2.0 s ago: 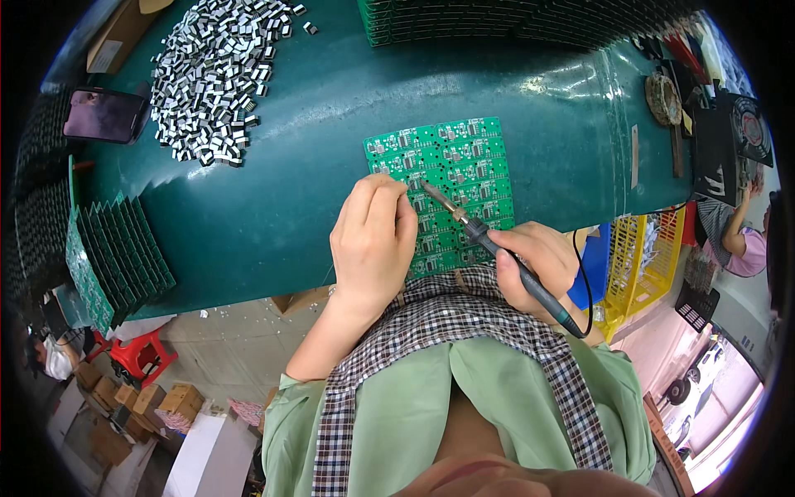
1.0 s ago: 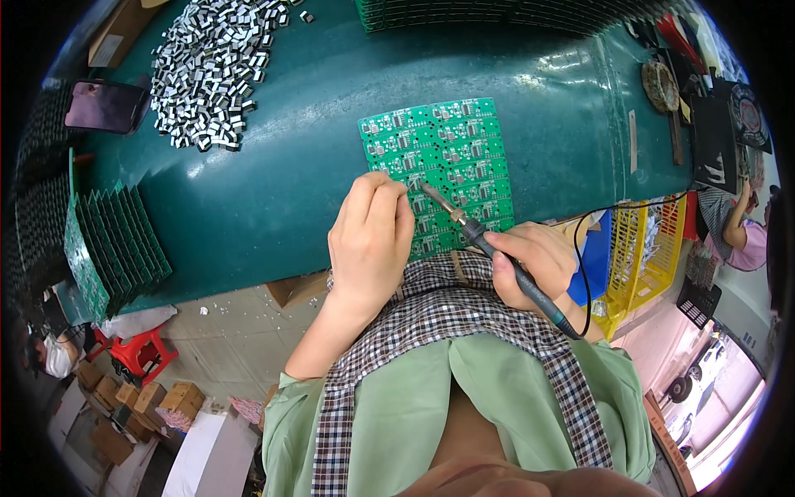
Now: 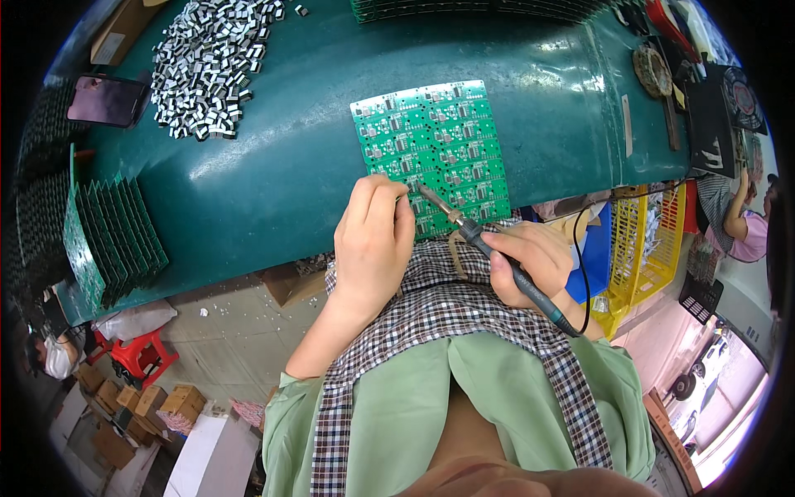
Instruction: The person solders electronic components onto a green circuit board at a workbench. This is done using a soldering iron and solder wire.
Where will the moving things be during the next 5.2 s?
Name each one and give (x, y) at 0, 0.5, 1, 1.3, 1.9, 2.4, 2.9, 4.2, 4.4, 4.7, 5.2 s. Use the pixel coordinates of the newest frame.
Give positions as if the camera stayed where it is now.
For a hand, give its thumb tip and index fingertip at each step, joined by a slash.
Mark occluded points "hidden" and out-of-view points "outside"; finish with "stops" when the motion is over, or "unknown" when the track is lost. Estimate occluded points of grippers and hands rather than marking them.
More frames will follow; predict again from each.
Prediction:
soldering iron: (493, 252) (498, 268) (491, 270) (491, 277) (493, 283) (493, 290) (542, 184) hidden hidden hidden hidden
green circuit board panel: (432, 157) (432, 157) (432, 157) (432, 157) (432, 157) (432, 157) (432, 147) (76, 255) stops
thin solder wire: (412, 190) (414, 205) (413, 203) (417, 206) (415, 217) (421, 222) hidden hidden hidden hidden hidden
left hand: (401, 199)/(402, 190) (402, 209)/(401, 203) (401, 213)/(402, 205) (406, 214)/(408, 207) (403, 227)/(404, 222) (411, 231)/(413, 226) (378, 216)/(362, 190) (89, 285)/(86, 274) (92, 279)/(89, 271) (105, 342)/(99, 333) (217, 294)/(216, 263)
right hand: (492, 250)/(488, 235) (497, 264)/(493, 250) (490, 266)/(488, 252) (489, 272)/(487, 259) (494, 278)/(490, 268) (492, 286)/(488, 276) (514, 189)/(532, 155) unknown

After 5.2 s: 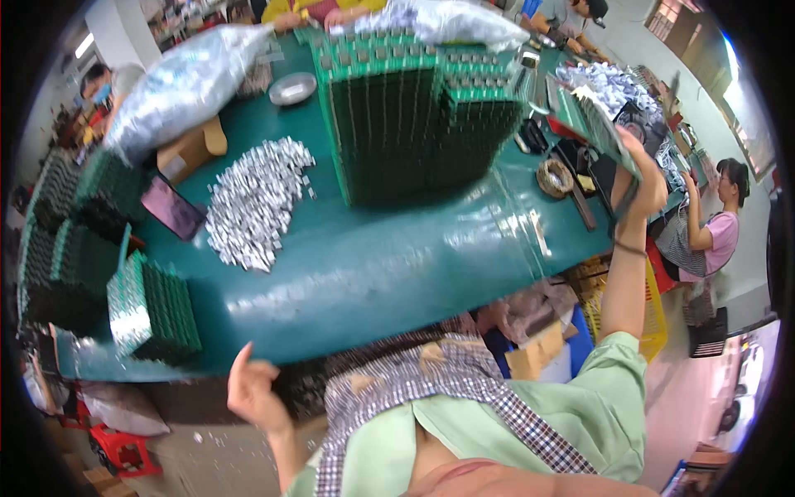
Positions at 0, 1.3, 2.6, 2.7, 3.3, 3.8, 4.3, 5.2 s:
soldering iron: (625, 168) (484, 269) (462, 265) (461, 266) (459, 267) (468, 267) (477, 266) (475, 264)
green circuit board panel: (586, 122) (423, 302) (417, 309) stops
left hand: (245, 369)/(248, 349) (373, 333)/(373, 322) (359, 334)/(360, 317) stops
right hand: (617, 150)/(617, 138) (466, 293)/(466, 281) (447, 290)/(444, 273) (447, 292)/(445, 276) (447, 301)/(442, 282) (448, 297)/(448, 277) (455, 295)/(458, 278) (458, 292)/(456, 274)

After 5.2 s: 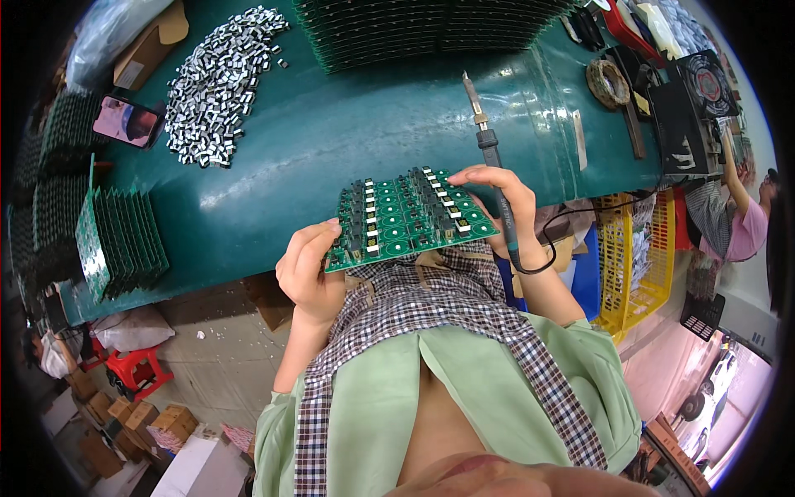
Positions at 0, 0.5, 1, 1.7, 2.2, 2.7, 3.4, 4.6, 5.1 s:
soldering iron: (493, 164) (474, 166) (498, 167) (500, 152) (489, 157) (512, 157) (499, 168) (486, 173) (495, 180)
green circuit board panel: (407, 217) (406, 219) (406, 218) (394, 168) (392, 172) (394, 166) stops
left hand: (333, 247)/(332, 226) (330, 244)/(332, 230) (327, 242)/(330, 228) (330, 175)/(325, 172) (300, 188)/(309, 181) (109, 165)/(99, 160) (392, 137)/(393, 127) (403, 143)/(406, 131) (400, 153)/(402, 140)
right hand: (466, 196)/(466, 174) (449, 202)/(450, 182) (463, 191)/(471, 175) (461, 171)/(477, 145) (456, 178)/(462, 155) (495, 185)/(496, 151) (492, 171)/(497, 153) (479, 173)/(483, 157) (489, 179)/(488, 163)

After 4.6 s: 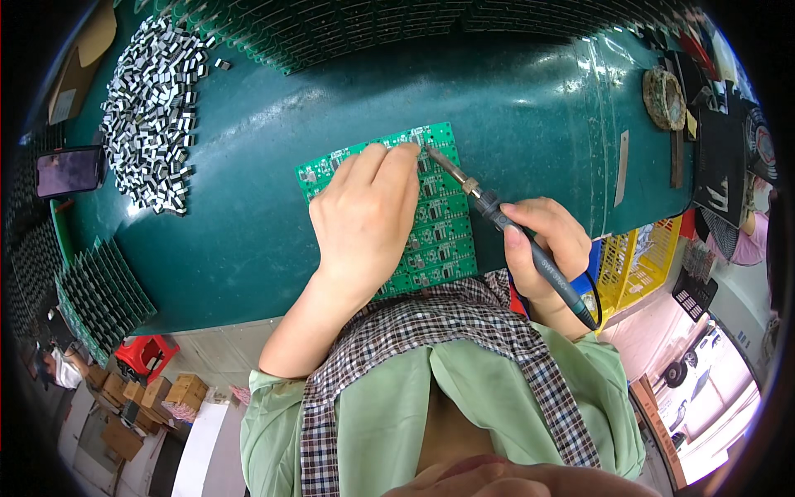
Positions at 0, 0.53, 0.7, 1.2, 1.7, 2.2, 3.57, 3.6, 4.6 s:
soldering iron: (512, 230) (520, 240) (517, 238) (521, 255) (517, 259) (520, 274) (510, 281) (511, 283) (510, 298)
thin solder wire: (421, 149) (420, 166) (421, 165) (422, 181) (427, 187) (426, 200) (432, 210) (433, 211) (437, 226)
left hand: (405, 166)/(409, 153) (401, 182)/(404, 168) (402, 181)/(407, 167) (405, 192)/(411, 181) (411, 203)/(415, 191) (413, 208)/(414, 201) (417, 220)/(420, 217) (417, 221)/(420, 219) (427, 235)/(429, 233)
right hand: (502, 226)/(511, 207) (514, 235)/(516, 214) (510, 233)/(511, 214) (514, 253)/(517, 233) (510, 255)/(512, 239) (514, 269)/(516, 252) (511, 277)/(508, 259) (509, 278)/(508, 261) (509, 293)/(507, 280)

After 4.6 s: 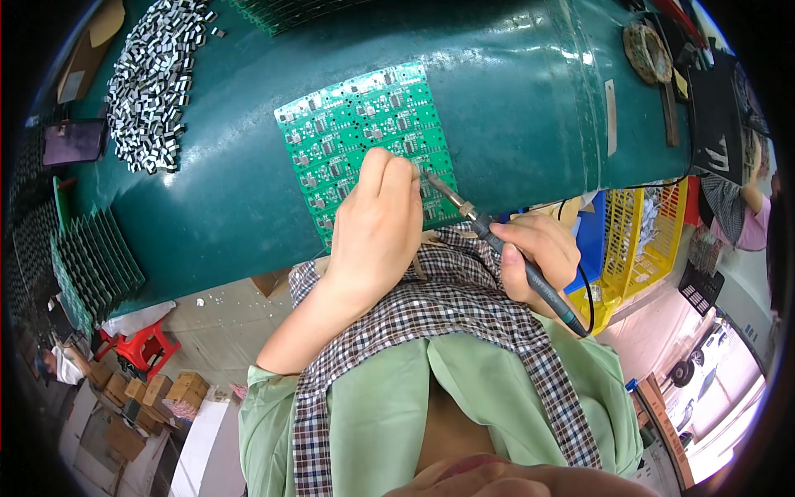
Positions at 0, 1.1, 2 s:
soldering iron: (503, 246) (504, 261) (509, 274)
thin solder wire: (420, 173) (424, 194) (424, 211)
left hand: (411, 183)/(411, 178) (406, 204)/(413, 197) (409, 221)/(413, 214)
right hand: (502, 241)/(498, 225) (502, 255)/(499, 240) (510, 272)/(507, 257)

